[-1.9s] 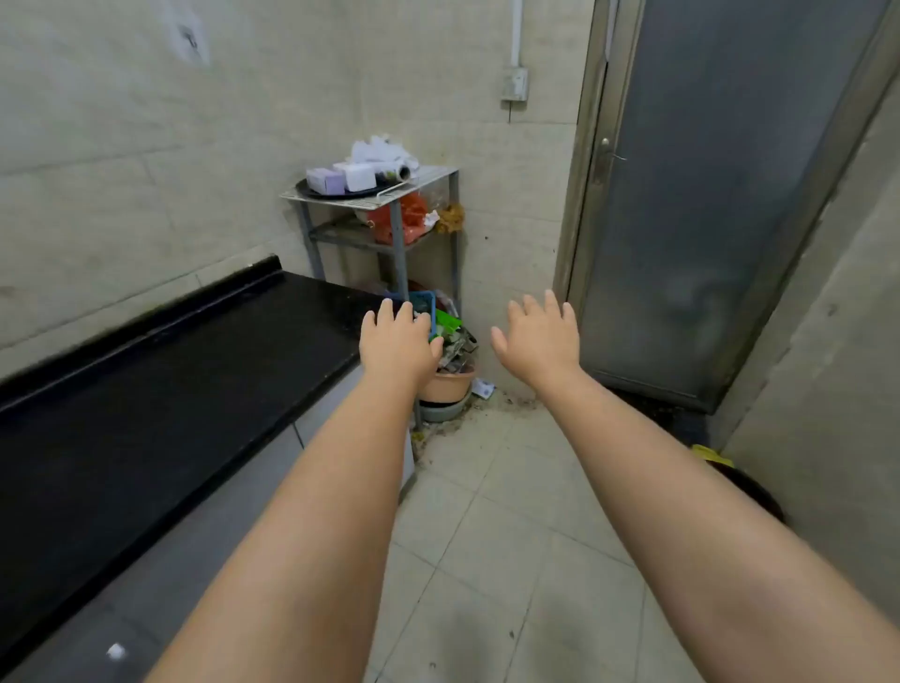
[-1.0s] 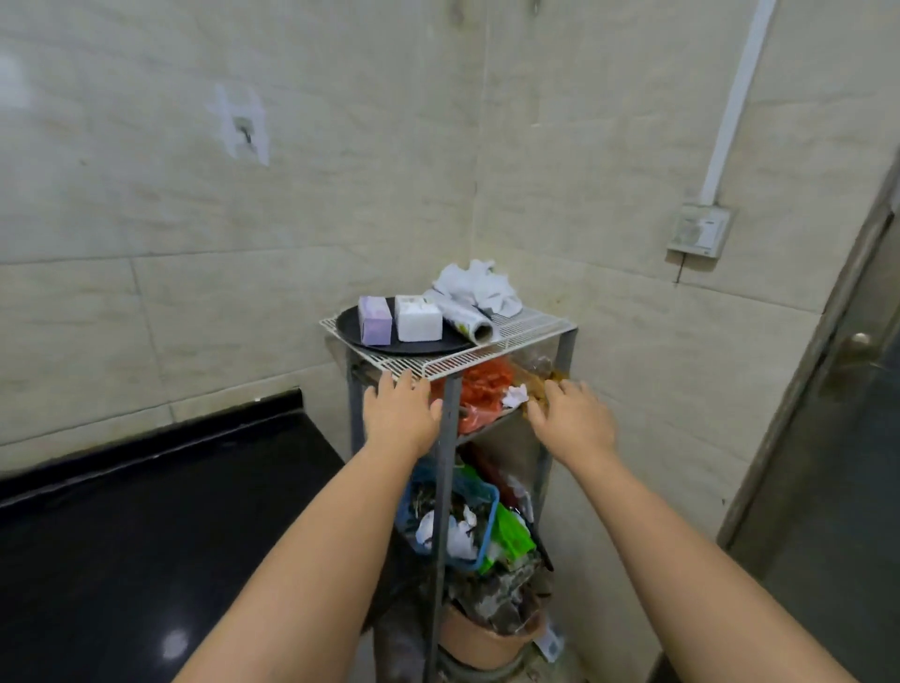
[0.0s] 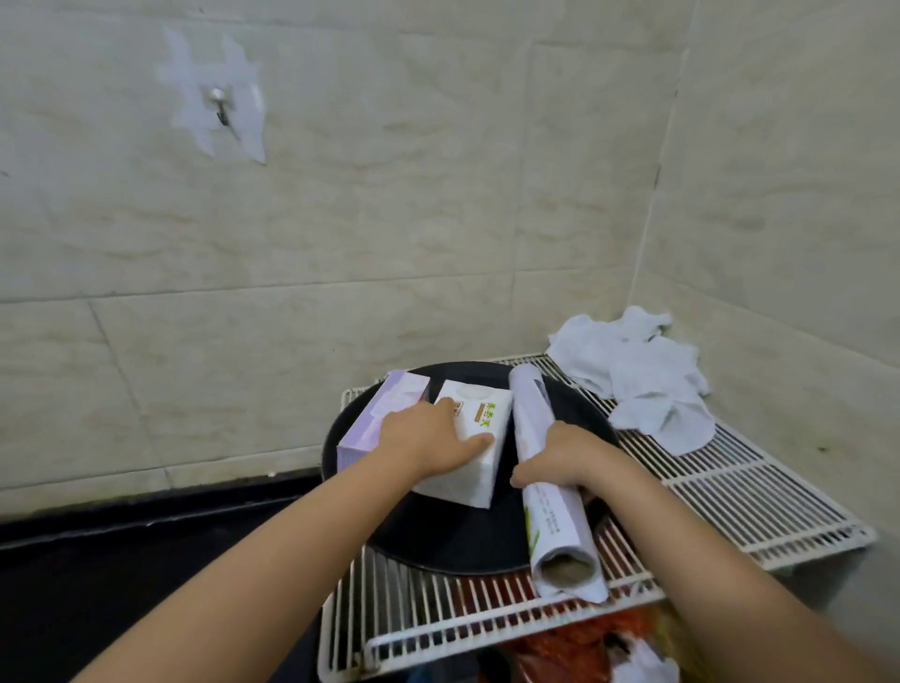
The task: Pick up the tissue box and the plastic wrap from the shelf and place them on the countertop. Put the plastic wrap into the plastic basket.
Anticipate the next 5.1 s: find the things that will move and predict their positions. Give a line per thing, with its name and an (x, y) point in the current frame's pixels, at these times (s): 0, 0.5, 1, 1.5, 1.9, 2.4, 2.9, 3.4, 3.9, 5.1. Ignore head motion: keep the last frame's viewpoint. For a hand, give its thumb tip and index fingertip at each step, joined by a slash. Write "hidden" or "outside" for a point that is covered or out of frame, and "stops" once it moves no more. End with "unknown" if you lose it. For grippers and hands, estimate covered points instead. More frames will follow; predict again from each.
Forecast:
white rectangular tissue pack: (465, 442) (463, 399) outside outside outside outside outside outside outside hidden
thick plastic wrap roll: (547, 476) (575, 417) (10, 558) outside outside outside outside outside outside outside
white printed paper sleeve: (550, 486) (578, 430) (10, 589) outside outside outside outside outside outside outside
purple and white cardboard box: (377, 420) (377, 420) (377, 420) (377, 420) (377, 420) (377, 420) (377, 435) (307, 420) outside hidden
left hand: (486, 434)/(446, 403) (487, 403)/(438, 351) outside outside outside (278, 564)/(279, 513) (338, 476)/(319, 443) (242, 499)/(226, 470) outside unknown
right hand: (506, 480)/(539, 456) (542, 408)/(550, 393) outside outside outside (330, 485)/(350, 469) (349, 406)/(401, 384) (272, 400)/(319, 360) outside outside

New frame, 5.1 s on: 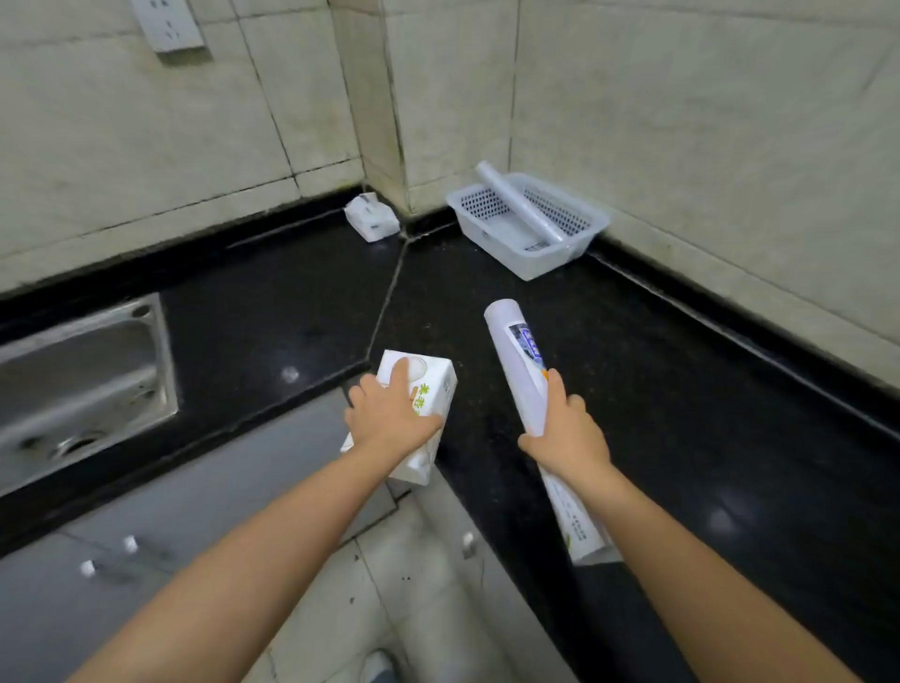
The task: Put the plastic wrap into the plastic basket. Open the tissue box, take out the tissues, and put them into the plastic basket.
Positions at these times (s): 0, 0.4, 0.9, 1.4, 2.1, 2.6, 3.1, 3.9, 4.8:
white rectangular tissue pack: (408, 413) (262, 324) (249, 279) (252, 287) stops
thick plastic wrap roll: (544, 423) (396, 330) (347, 289) (342, 286) (340, 283) (432, 188) (490, 195) (521, 204) (521, 204)
white printed paper sleeve: (550, 434) (409, 345) (361, 305) (358, 307) (365, 304) (352, 287) stops
left hand: (436, 414)/(406, 363) (293, 326)/(270, 292) (270, 276)/(240, 255) (277, 280)/(250, 261) (304, 294)/(313, 283) (417, 175)/(396, 156) (486, 184)/(455, 169) (574, 220)/(586, 209) outside
right hand: (516, 438)/(552, 367) (375, 337)/(403, 291) (329, 292)/(350, 263) (325, 290)/(352, 263) (346, 318)/(370, 299) (444, 252)/(461, 232) (519, 238)/(529, 224) (622, 251)/(647, 239) outside

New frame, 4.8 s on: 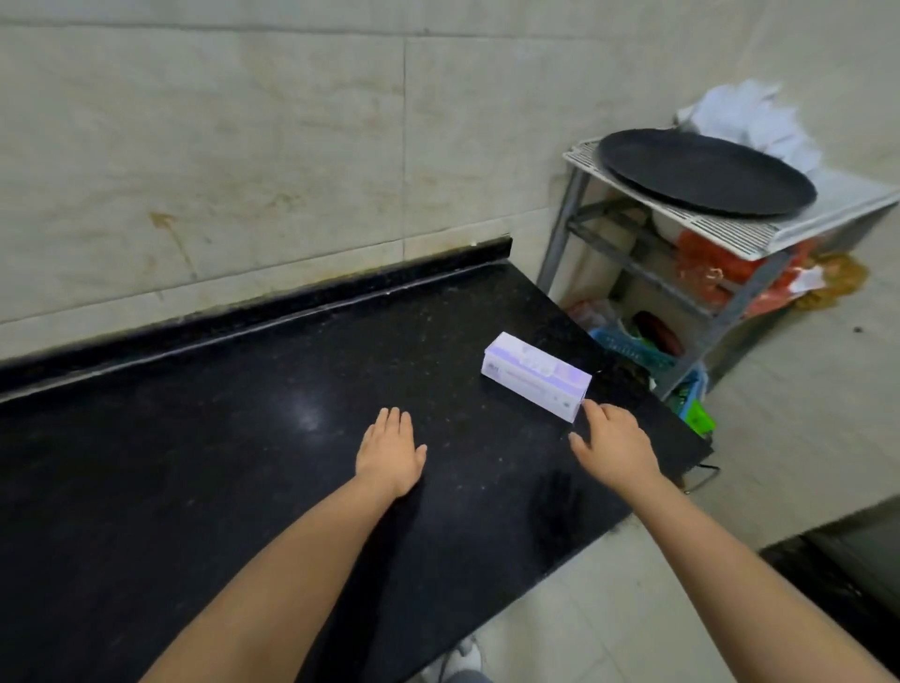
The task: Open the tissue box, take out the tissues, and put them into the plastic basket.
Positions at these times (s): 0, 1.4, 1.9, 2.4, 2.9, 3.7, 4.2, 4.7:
purple and white cardboard box: (534, 376) outside hidden hidden outside outside hidden hidden
left hand: (422, 440)/(402, 404) outside unknown
right hand: (570, 433)/(586, 403) outside outside outside outside outside unknown

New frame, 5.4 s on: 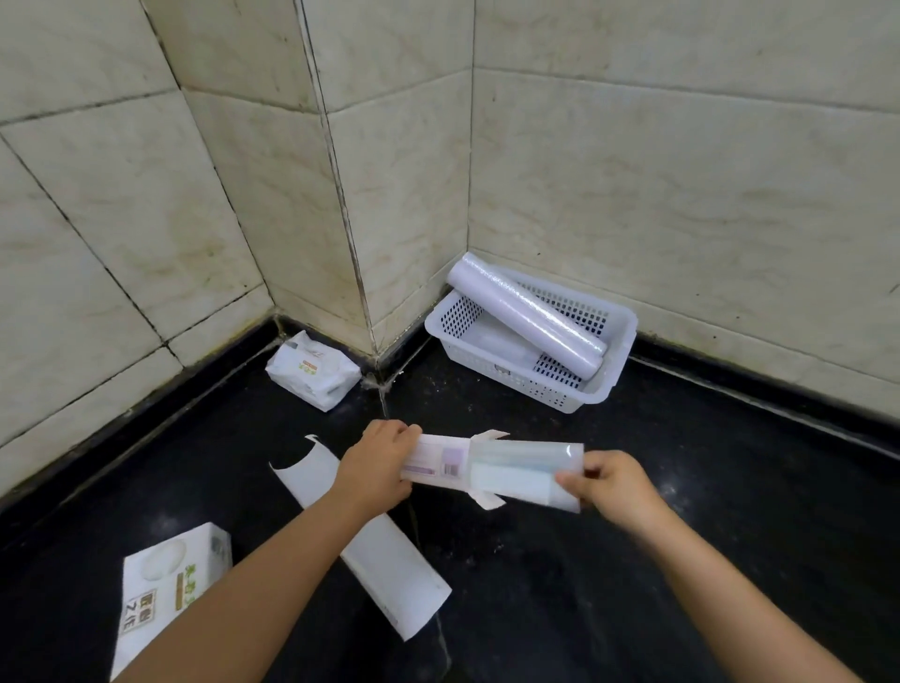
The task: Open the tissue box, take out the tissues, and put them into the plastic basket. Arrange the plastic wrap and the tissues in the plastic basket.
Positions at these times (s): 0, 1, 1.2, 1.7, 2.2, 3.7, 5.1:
white rectangular tissue pack: (169, 591) (169, 591) (169, 591) (169, 591) (150, 574) (308, 365) (320, 358)
thick plastic wrap roll: (527, 315) (527, 315) (527, 315) (527, 315) (527, 315) (527, 315) (542, 260)
purple and white cardboard box: (436, 462) (458, 482) (461, 480) (455, 470) (421, 482) (421, 482) hidden
folded bundle of clear plastic bags: (527, 473) (504, 352) stops
crumpled open white tissue pack: (314, 372) (314, 372) (314, 372) (314, 372) (303, 369) (248, 416) (299, 383)
left hand: (407, 474)/(418, 423) (437, 473)/(434, 430) (433, 462)/(425, 423) (281, 541)/(237, 504) (167, 578)/(79, 572) (251, 414)/(204, 418) (493, 307)/(497, 286)
right hand: (554, 475)/(558, 493) (515, 366)/(544, 365) (523, 358)/(540, 360) (392, 472)/(387, 462) (297, 412)/(319, 374) (322, 393)/(314, 367) (569, 300)/(579, 274)

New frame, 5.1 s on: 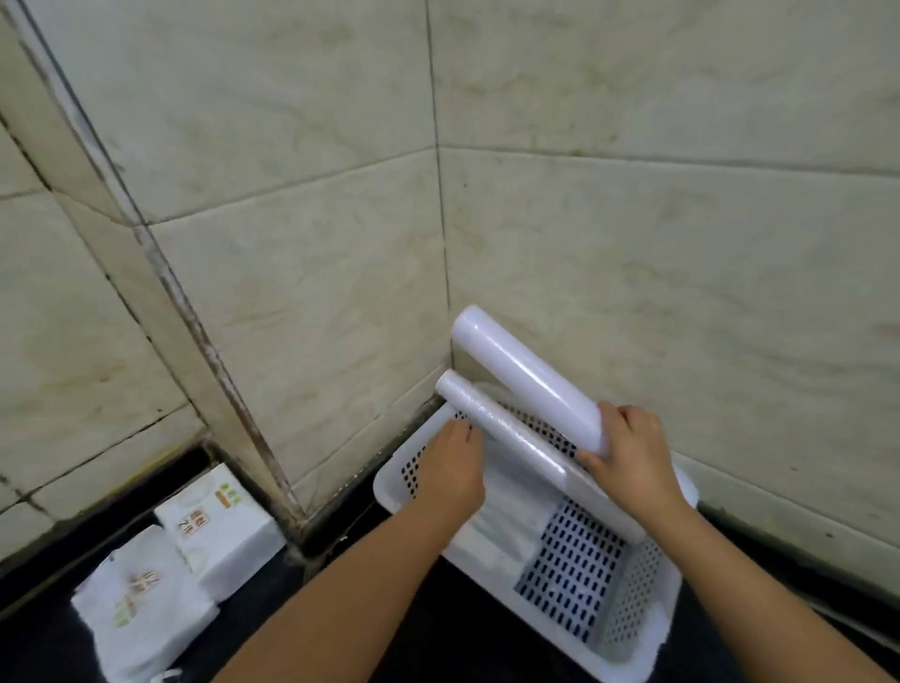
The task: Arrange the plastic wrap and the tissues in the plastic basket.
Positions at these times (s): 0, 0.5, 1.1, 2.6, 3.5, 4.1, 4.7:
thick plastic wrap roll: (541, 389) (546, 422) (541, 442) stops
folded bundle of clear plastic bags: (499, 521) (499, 521) (468, 513) (610, 482) (589, 502) (487, 552) (467, 541)
folded bundle of clear plastic bags: hidden hidden hidden (499, 534) (493, 553) (439, 502) (490, 529)
thin plastic wrap roll: (539, 455) (526, 456) (522, 469) stops
left hand: (469, 457)/(478, 422) (461, 449)/(474, 410) (434, 470)/(430, 489) (489, 498)/(508, 463) (471, 561)/(495, 534) (428, 496)/(440, 484) (485, 559)/(498, 490)
right hand: (580, 455)/(597, 414) (565, 452)/(580, 414) (481, 542)/(486, 495) (618, 509)/(613, 495) (596, 534)/(592, 519) (473, 551)/(473, 516) (513, 560)/(519, 508)

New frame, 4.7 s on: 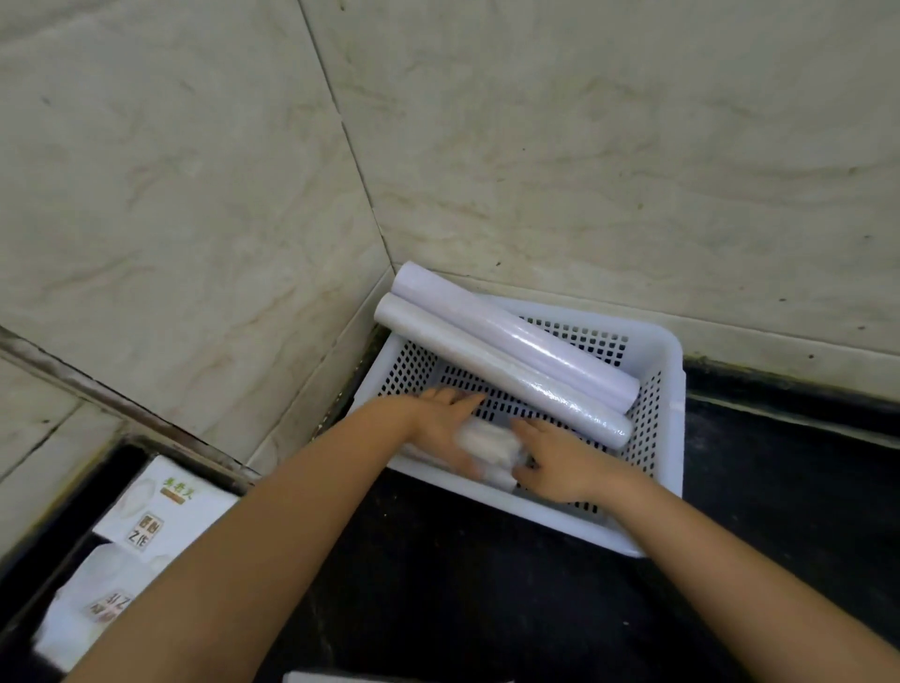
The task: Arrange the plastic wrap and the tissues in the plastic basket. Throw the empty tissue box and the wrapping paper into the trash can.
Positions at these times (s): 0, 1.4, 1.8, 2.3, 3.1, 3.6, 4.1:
folded bundle of clear plastic bags: (478, 441) (469, 409) (469, 409) (469, 409) hidden hidden hidden
left hand: (480, 472)/(477, 399) outside outside unknown
right hand: (508, 466)/(503, 411) outside/(404, 648) outside unknown

